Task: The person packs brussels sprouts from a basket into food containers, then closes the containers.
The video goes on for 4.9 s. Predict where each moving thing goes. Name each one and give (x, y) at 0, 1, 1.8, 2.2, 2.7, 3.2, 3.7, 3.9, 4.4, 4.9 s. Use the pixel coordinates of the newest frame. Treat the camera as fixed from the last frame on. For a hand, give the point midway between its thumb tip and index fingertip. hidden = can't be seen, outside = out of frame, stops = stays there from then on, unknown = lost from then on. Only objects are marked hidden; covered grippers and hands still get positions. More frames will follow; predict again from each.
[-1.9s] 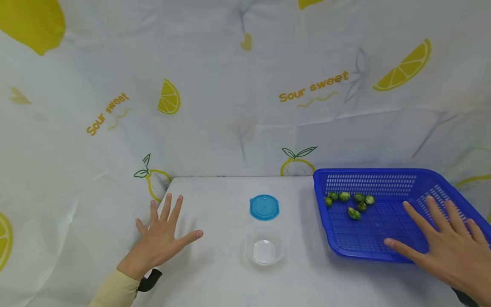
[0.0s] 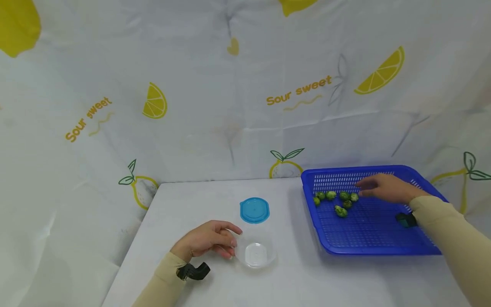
pale green brussels sprout: (354, 197) (354, 197) (354, 198) (359, 196) (337, 195) (282, 207) (253, 229) (250, 236) (245, 242) (245, 242)
right hand: (365, 192) (362, 197) (362, 198) (366, 196) (341, 194) (288, 209) (257, 232) (254, 236) (250, 244) (250, 244)

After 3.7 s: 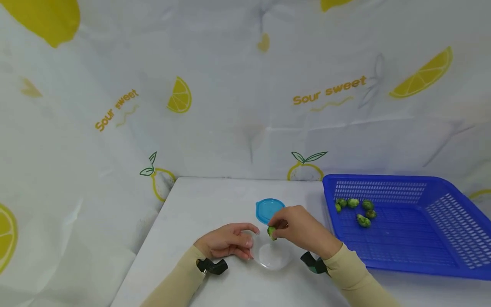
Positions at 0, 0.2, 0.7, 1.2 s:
pale green brussels sprout: (272, 232) (269, 238) (263, 245) (263, 245)
right hand: (276, 235) (273, 239) (268, 246) (267, 246)

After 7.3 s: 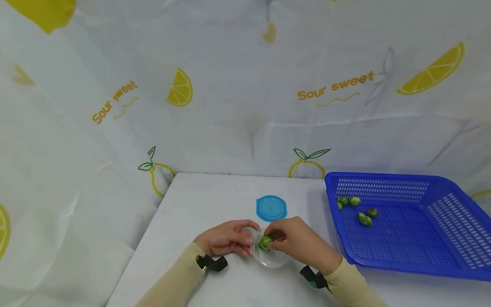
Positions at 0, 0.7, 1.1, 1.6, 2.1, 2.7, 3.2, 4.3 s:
green brussels sprout: (266, 241) (265, 247) (264, 250) (262, 254) stops
right hand: (273, 243) (271, 251) (269, 254) (268, 256) (285, 239) (356, 207) (365, 203) (361, 204)

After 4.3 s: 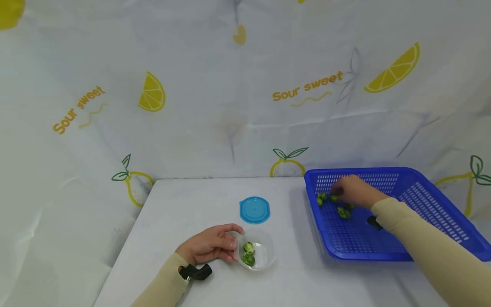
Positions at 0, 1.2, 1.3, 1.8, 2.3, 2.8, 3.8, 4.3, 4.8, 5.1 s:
round green brussels sprout: (335, 197) (336, 195) (338, 194) (338, 195) (298, 198) (261, 219) (255, 239) (255, 240) (262, 247) (262, 247)
right hand: (340, 199) (341, 196) (343, 196) (343, 197) (306, 200) (267, 221) (259, 241) (259, 241) (261, 236) (280, 228)

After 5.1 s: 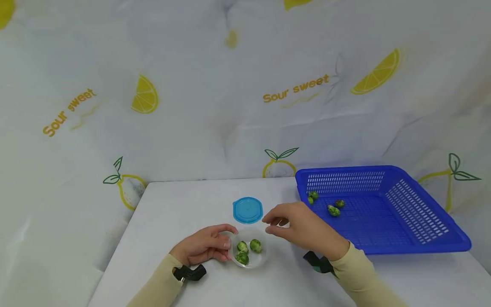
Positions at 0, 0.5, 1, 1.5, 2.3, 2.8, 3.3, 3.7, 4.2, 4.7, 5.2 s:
oblong green brussels sprout: (334, 211) (334, 211) (334, 211) (332, 209) (331, 205) (327, 200) (275, 213) (254, 232) (253, 248) (253, 251) (254, 257)
right hand: (273, 226) (334, 203) (338, 211) (336, 214) (335, 211) (330, 203) (279, 218) (258, 237) (255, 252) stops

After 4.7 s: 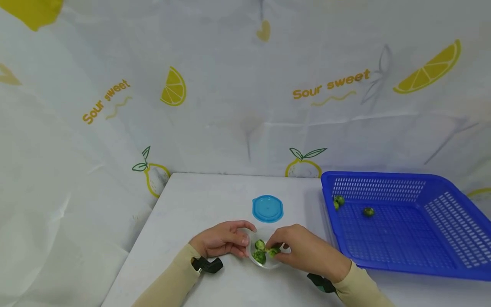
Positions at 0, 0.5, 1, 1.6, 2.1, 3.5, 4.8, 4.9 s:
small dark brussels sprout: (368, 211) (368, 211) (368, 211) (368, 211) (368, 211) (358, 209) (267, 242) (266, 246)
right hand: (276, 257) (278, 255) (288, 245) (362, 209) (374, 212) (363, 213) (271, 245) (270, 249)

